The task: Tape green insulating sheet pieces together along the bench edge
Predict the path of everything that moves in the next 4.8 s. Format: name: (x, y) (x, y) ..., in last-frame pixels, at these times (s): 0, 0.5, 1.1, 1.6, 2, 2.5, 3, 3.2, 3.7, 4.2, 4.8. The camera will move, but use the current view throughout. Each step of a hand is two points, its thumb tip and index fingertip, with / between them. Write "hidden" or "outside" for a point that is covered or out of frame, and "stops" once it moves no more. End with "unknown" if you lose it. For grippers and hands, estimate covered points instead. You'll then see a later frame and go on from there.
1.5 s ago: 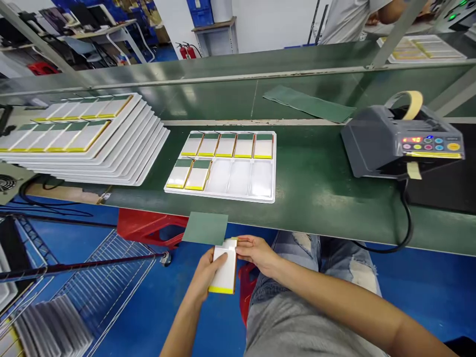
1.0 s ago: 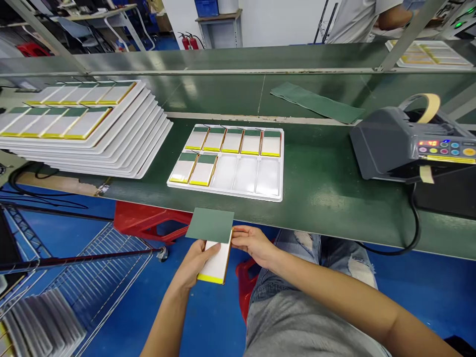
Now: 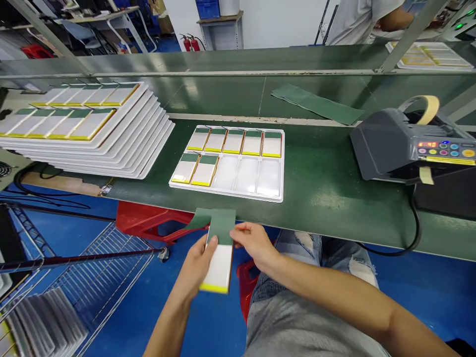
silver battery cell with yellow edges: (218, 266) (256, 288) (286, 263) (299, 260) (335, 257) (341, 273) (338, 268) (345, 277) (354, 292) (299, 248) (217, 176)
small green insulating strip: (222, 226) (264, 255) (280, 249) (298, 254) (331, 249) (345, 267) (364, 269) (368, 276) (377, 299) (300, 237) (221, 160)
left hand: (218, 239)/(218, 249) (264, 275)/(252, 231) (289, 258)/(272, 218) (267, 254)/(299, 243) (309, 258)/(315, 218) (324, 279)/(338, 233) (321, 277)/(333, 233) (325, 280)/(345, 241) (352, 306)/(358, 243) (295, 242)/(287, 234) (226, 164)/(214, 172)
right hand: (226, 237)/(233, 235) (276, 233)/(285, 238) (294, 221)/(292, 229) (361, 280)/(365, 269) (348, 270)/(354, 251) (341, 261)/(326, 253) (377, 255)/(381, 262) (368, 264)/(375, 265) (348, 284)/(335, 278) (332, 226)/(318, 218) (343, 216)/(336, 206)

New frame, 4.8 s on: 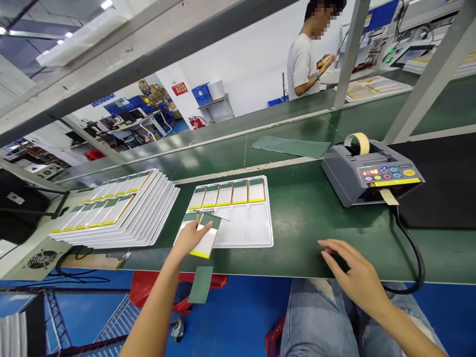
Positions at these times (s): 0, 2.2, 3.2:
silver battery cell with yellow edges: (205, 238) (224, 222) hidden
small green insulating strip: (210, 221) (226, 210) hidden
piece of beige tape: (389, 197) (428, 215) (460, 209)
piece of beige tape: hidden (393, 190) (391, 212)
right hand: (326, 256)/(319, 246) (430, 223)/(423, 227) (415, 221)/(444, 214)

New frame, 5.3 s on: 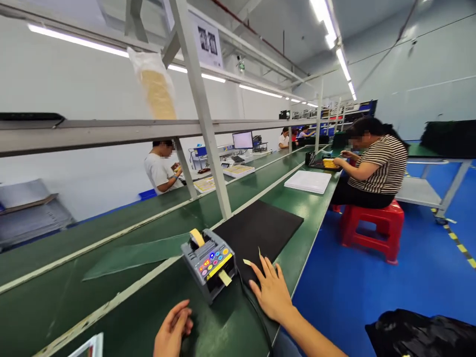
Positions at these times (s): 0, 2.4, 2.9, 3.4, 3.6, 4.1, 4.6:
piece of beige tape: (260, 253) hidden hidden (237, 278) (237, 294) (242, 319) outside
piece of beige tape: (248, 262) outside (202, 336) (201, 310) (194, 330) outside outside
right hand: (250, 279)/(250, 260) outside unknown

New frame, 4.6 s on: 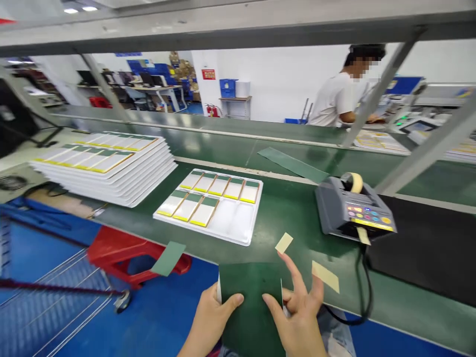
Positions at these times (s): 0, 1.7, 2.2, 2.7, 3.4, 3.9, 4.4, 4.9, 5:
piece of beige tape: (326, 277) (201, 239) (223, 280) (238, 275) (296, 280) (296, 271) (290, 275) (285, 278) (284, 287)
piece of beige tape: (284, 242) (199, 232) (219, 263) (221, 255) (265, 254) (274, 248) (272, 255) (269, 262) (269, 267)
white backing sheet with green pieces: (251, 307) (179, 310) outside (186, 342) (237, 323) (241, 310) (237, 309) (237, 314) (237, 319)
green insulating rectangle: (250, 278) (198, 269) (203, 266) stops
green insulating rectangle: hidden hidden (186, 326) (195, 329) (241, 300) (248, 285) (244, 282) stops
left hand: (242, 288)/(240, 287) (163, 279)/(178, 289) (145, 342)/outside (186, 331)/(191, 333) (229, 315)/(238, 304) (235, 294)/(243, 291) (232, 284)/(235, 298) (226, 303)/(228, 329) (223, 317)/(230, 337)
right hand: (272, 291)/(301, 264) (197, 271)/(200, 240) (201, 322)/(218, 278) (204, 324)/(224, 276) (259, 292)/(281, 269) (263, 283)/(282, 266) unknown

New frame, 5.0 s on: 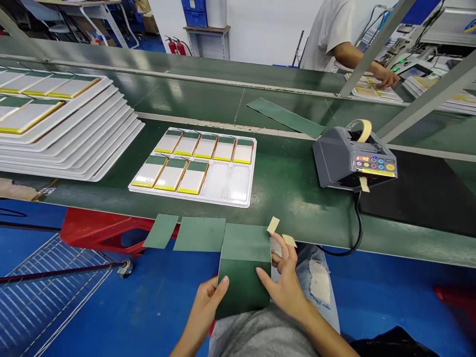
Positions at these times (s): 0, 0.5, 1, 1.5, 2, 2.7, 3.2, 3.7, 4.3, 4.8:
piece of beige tape: (289, 241) (292, 256) (292, 263) (338, 275) (371, 249) (346, 232) (368, 264) (370, 275) (366, 275) (370, 289)
piece of beige tape: (273, 225) (271, 238) (272, 238) (299, 240) (329, 221) (321, 218) (335, 243) (338, 250) (337, 252) (337, 257)
white backing sheet with green pieces: (245, 275) (244, 288) (247, 296) (275, 299) (305, 275) (301, 278) (305, 290) (308, 301) (307, 304) (307, 310)
green insulating rectangle: hidden (249, 283) (253, 284) (286, 286) (315, 252) (312, 251) (325, 256) (331, 257) (325, 258) (325, 259)
left hand: (231, 276)/(240, 289) (232, 306)/(243, 306) (242, 285)/(238, 274) (266, 300)/(261, 270) (296, 260)/(292, 264) (288, 256)/(289, 267) (291, 301)/(294, 312) (288, 310)/(291, 316) (297, 289)/(272, 276) (301, 304)/(289, 291)
right hand: (262, 266)/(280, 238) (268, 279)/(279, 251) (265, 285)/(276, 253) (298, 279)/(302, 252) (325, 249)/(355, 233) (313, 247)/(338, 230) (329, 287)/(355, 258) (328, 294)/(354, 270) (330, 293)/(351, 268) (329, 298)/(355, 278)

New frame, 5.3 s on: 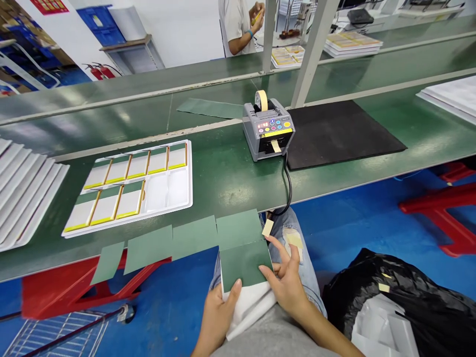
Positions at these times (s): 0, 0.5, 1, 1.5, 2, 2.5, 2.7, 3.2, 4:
piece of beige tape: (293, 239) (367, 252) (341, 188) (291, 160) (352, 166) (404, 210) (439, 221) hidden outside
piece of beige tape: (268, 228) (316, 219) (313, 182) (284, 174) (341, 160) (356, 209) (416, 218) outside (464, 209)
white backing sheet with green pieces: (247, 280) (283, 278) (305, 252) (304, 256) (301, 271) (323, 250) (338, 235) outside (388, 248)
green insulating rectangle: (246, 264) (282, 252) (288, 213) (285, 211) (297, 209) stops
left hand: (242, 279)/(245, 276) (271, 268)/(273, 282) (286, 222)/(288, 230) (285, 221)/(288, 234) (308, 302)/(308, 293) unknown
right hand: (265, 265)/(283, 239) (302, 255)/(340, 236) (305, 211)/(331, 190) (283, 199)/(291, 170) (312, 198)/(342, 170) (376, 258)/(386, 215) (412, 297)/(411, 222) unknown

